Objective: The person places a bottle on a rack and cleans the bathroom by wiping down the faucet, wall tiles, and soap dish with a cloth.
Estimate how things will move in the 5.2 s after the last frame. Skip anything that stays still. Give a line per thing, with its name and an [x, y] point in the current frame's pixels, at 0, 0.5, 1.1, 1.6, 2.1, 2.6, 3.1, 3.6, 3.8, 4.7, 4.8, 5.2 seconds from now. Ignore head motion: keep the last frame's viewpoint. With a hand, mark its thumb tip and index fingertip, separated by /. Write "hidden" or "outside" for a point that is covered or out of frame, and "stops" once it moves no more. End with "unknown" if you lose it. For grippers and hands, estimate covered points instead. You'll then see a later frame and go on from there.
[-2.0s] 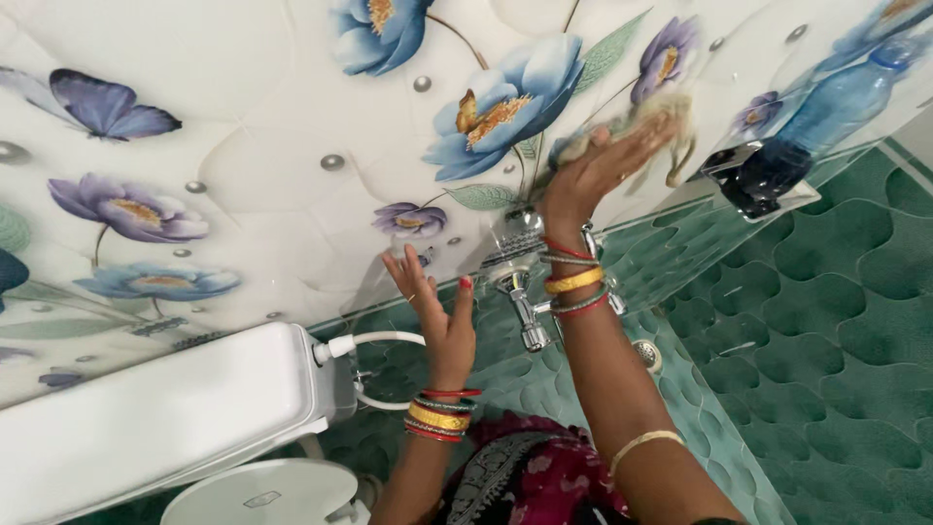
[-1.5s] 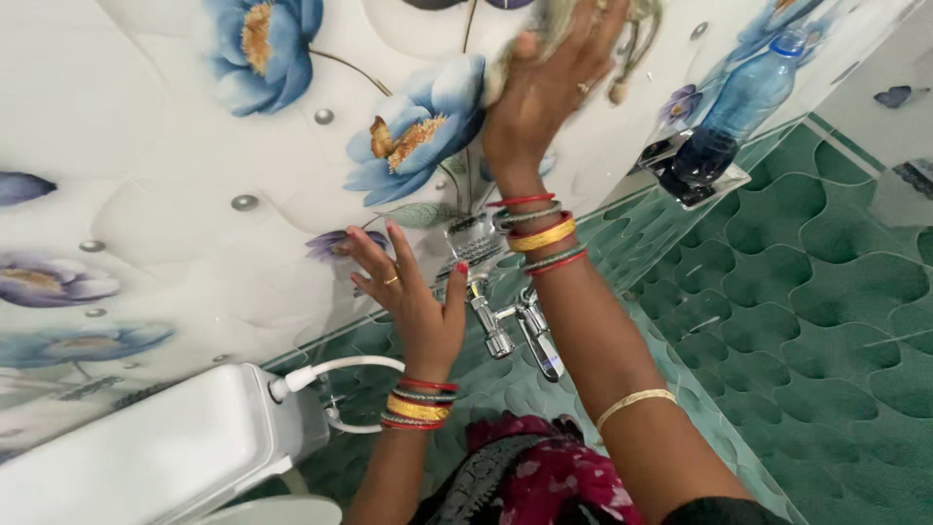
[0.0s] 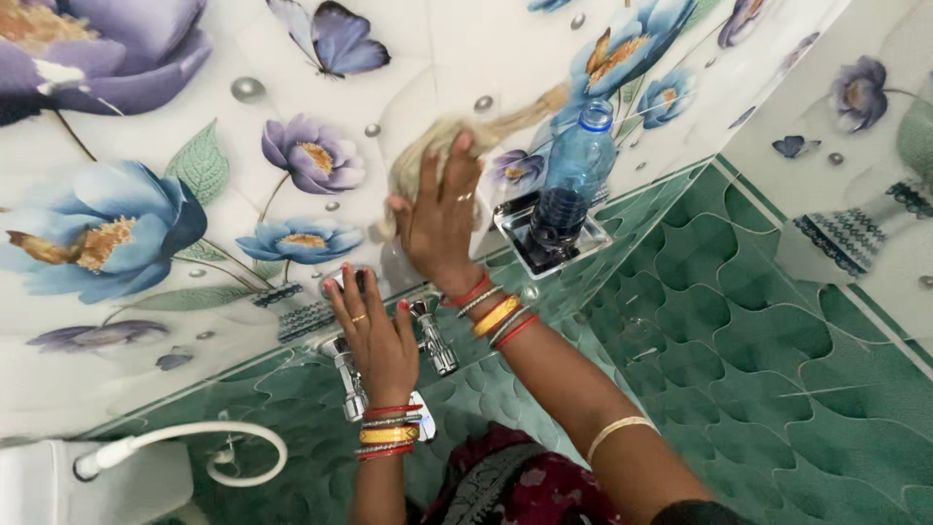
beige cleaning cloth: [442, 149] [557, 195] [666, 238] [592, 207] [586, 198] [583, 211] [560, 225] [525, 239] [493, 268] [499, 242] [536, 226] [571, 221]
blue plastic bottle: [574, 175] [574, 175] [537, 212] [482, 274] [478, 285] [486, 307] [444, 398] outside outside outside stops
left hand: [403, 303]/[367, 270] [572, 250]/[528, 191] [570, 243]/[540, 208] [510, 297]/[477, 263] [503, 307]/[475, 277] [509, 328]/[483, 296] [468, 413]/[437, 391] outside outside [174, 512]/outside [337, 449]/[301, 417] [500, 250]/[511, 241]
right hand: [393, 199]/[435, 153] [519, 245]/[505, 228] [660, 251]/[660, 232] [589, 240]/[596, 213] [567, 231]/[578, 203] [564, 237]/[578, 207] [538, 248]/[547, 223] [517, 266]/[516, 244] [481, 292]/[485, 270] [499, 261]/[498, 238] [518, 241]/[532, 219] [559, 226]/[569, 220]

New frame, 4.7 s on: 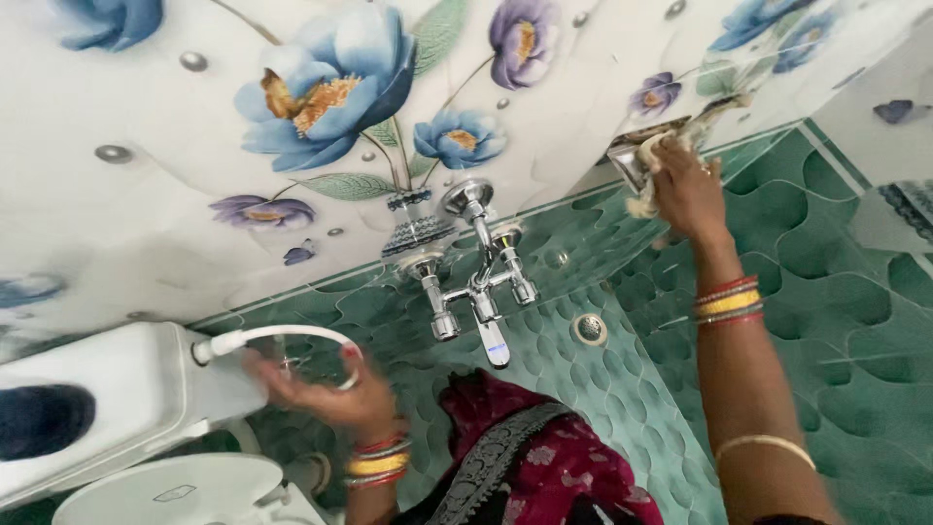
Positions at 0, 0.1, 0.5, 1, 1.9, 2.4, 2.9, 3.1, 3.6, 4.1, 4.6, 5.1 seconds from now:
beige cleaning cloth: [659, 153] [699, 143] [731, 146] [691, 214] [590, 73] outside outside outside outside outside outside outside
left hand: [348, 346]/[260, 366] [507, 316]/[480, 277] [654, 163]/[659, 159] [674, 192]/[672, 177] [708, 102]/[647, 45] [603, 75]/[538, 11] [506, 86]/[433, 14] [498, 83]/[433, 16] [401, 118]/[330, 52] [395, 108]/[311, 53] [567, 83]/outside [609, 60]/outside
right hand: [657, 172]/[656, 150] [676, 157]/[693, 136] [719, 149]/[726, 146] [699, 208]/[691, 195] [585, 120]/[580, 69] outside outside outside [445, 5]/outside outside outside outside

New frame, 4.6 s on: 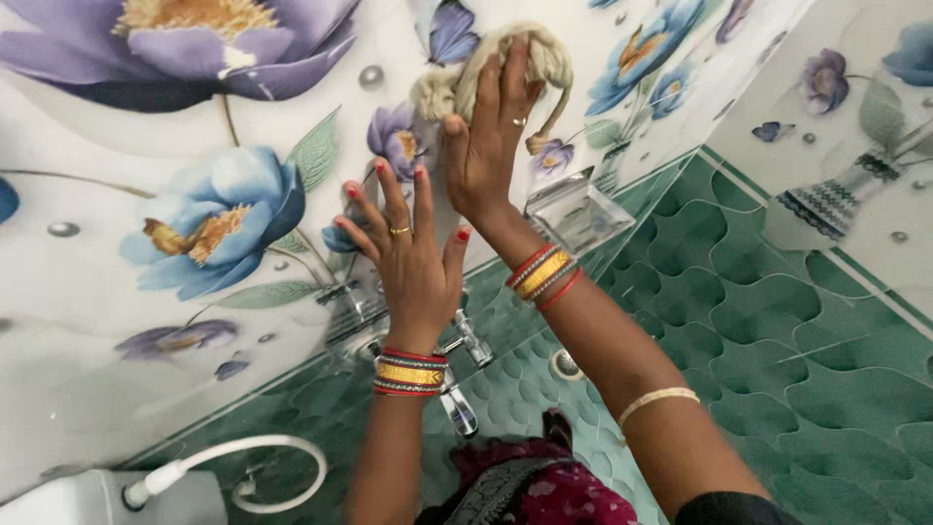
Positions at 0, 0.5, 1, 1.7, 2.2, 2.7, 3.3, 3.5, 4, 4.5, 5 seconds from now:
beige cleaning cloth: [496, 73] [665, 21] outside [664, 81] [584, 166] [490, 101] [604, 135] [593, 159] [560, 132] [580, 90] [536, 190]
left hand: [466, 223]/[416, 166] [494, 206]/[433, 154] [485, 206]/[411, 163] [491, 226]/[417, 193] [495, 237]/[425, 199] [480, 244]/[436, 205] [532, 237]/[477, 187] [552, 213]/[498, 173] [542, 162]/[525, 139] [512, 268]/[481, 247] [457, 283]/[417, 261]
right hand: [457, 118]/[499, 59] [609, 60]/[664, 12] outside [637, 90]/[666, 75] [633, 129]/[586, 132] [458, 169]/[464, 110] [593, 162]/[617, 133] [628, 158]/[614, 131] [566, 201]/[555, 153] [541, 102]/[538, 104] [511, 212]/[520, 179]

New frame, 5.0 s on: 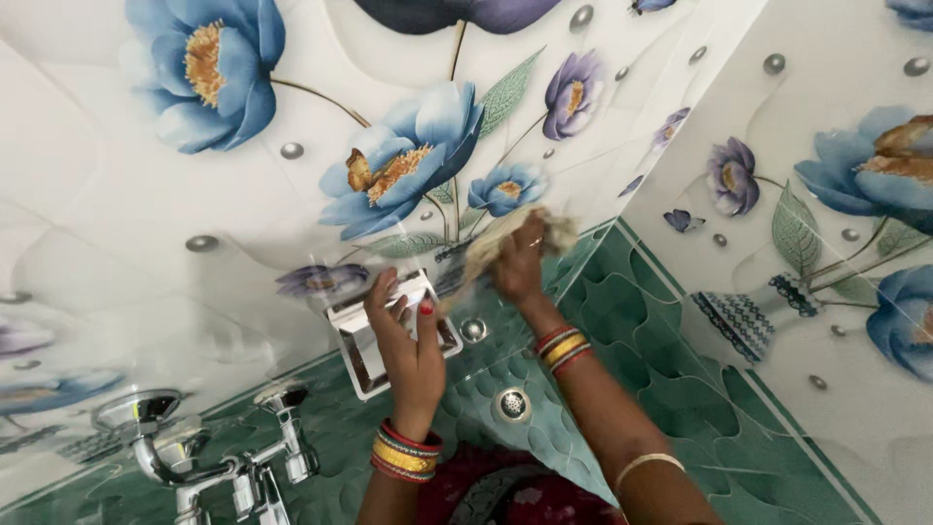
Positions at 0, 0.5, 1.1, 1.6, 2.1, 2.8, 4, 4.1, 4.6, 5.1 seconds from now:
beige cleaning cloth: [518, 233] [401, 199] [470, 209] [664, 127] [422, 261] [523, 328] [536, 355] [506, 361] [507, 261] hidden
left hand: [423, 302]/[390, 269] [431, 312]/[395, 273] [425, 307]/[382, 269] [433, 299]/[389, 261] [354, 337]/[334, 313] [441, 355]/[464, 344] [455, 352]/[489, 348] [444, 354]/[477, 350] [403, 380]/[413, 339] [345, 415]/[337, 379]
right hand: [489, 247]/[506, 219] [374, 224]/[346, 201] [431, 236]/[430, 204] [626, 135]/[663, 133] [431, 291]/[391, 278] [506, 389]/[506, 351] [490, 381]/[500, 380] [461, 409]/[471, 405] [430, 279]/[452, 265] [478, 305]/[468, 308]

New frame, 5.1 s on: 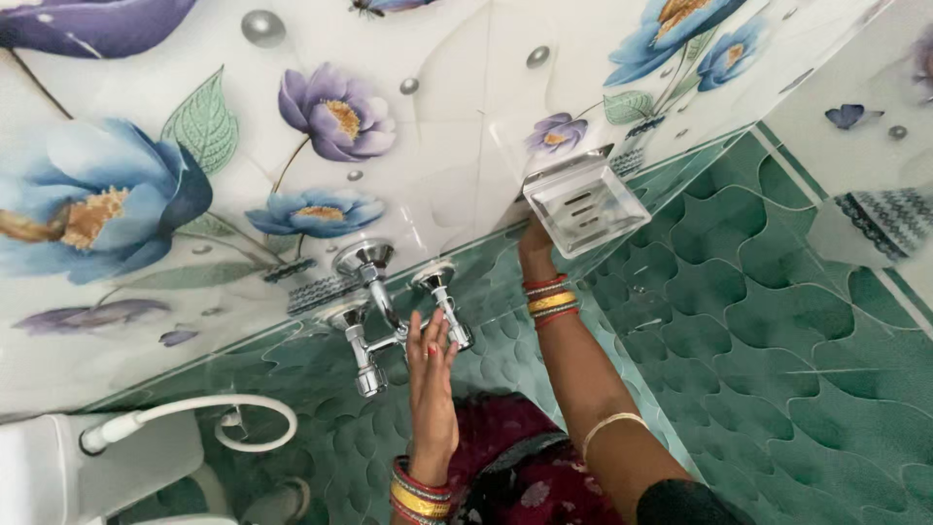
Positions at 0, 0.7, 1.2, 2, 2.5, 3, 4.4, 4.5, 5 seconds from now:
beige cleaning cloth: hidden hidden [646, 207] [467, 319] [402, 327] [437, 349] [425, 300] [413, 287] [519, 317]
left hand: [430, 342]/[417, 307] [489, 323]/[482, 308] [487, 327]/[479, 325] [495, 355]/[483, 339] [404, 392]/[405, 370] [412, 374]/[400, 347] [413, 342]/[403, 326] [409, 346]/[403, 327] [374, 367]/[404, 345]
right hand: [554, 196]/[544, 201] [564, 235]/[565, 228] [653, 195]/[606, 191] [474, 318]/[472, 281] [414, 361]/[389, 342] [428, 313]/[429, 327] [421, 344]/[404, 321] [409, 337]/[391, 309] [504, 303]/[502, 274]

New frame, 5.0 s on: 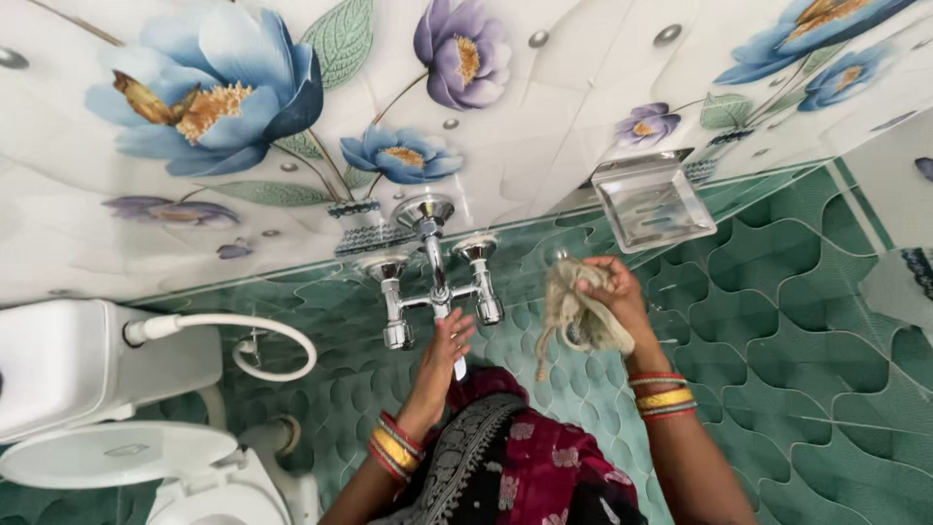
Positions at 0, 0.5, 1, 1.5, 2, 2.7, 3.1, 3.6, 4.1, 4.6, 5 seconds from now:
beige cleaning cloth: [580, 306] [492, 263] [503, 357] [436, 345] [422, 319] [385, 244] [380, 273] [392, 306] [354, 304] [384, 386] [397, 420]
left hand: [437, 324]/[461, 310] [513, 302]/[491, 276] [461, 370]/[445, 347] [413, 323]/[443, 323] [398, 310]/[422, 292] [344, 254]/[389, 250] [355, 246]/[392, 260] [393, 321]/[398, 285] [329, 318]/[349, 297] [354, 363]/[381, 359] [377, 408]/[398, 388]
right hand: [568, 290]/[571, 262] [481, 294]/[485, 264] [503, 317]/[492, 323] [424, 355]/[438, 331] [434, 296]/[438, 274] [390, 294]/[367, 276] [380, 269]/[414, 237] [399, 306]/[411, 283] [350, 358]/[341, 330] [384, 397]/[386, 385] [421, 387]/[415, 381]

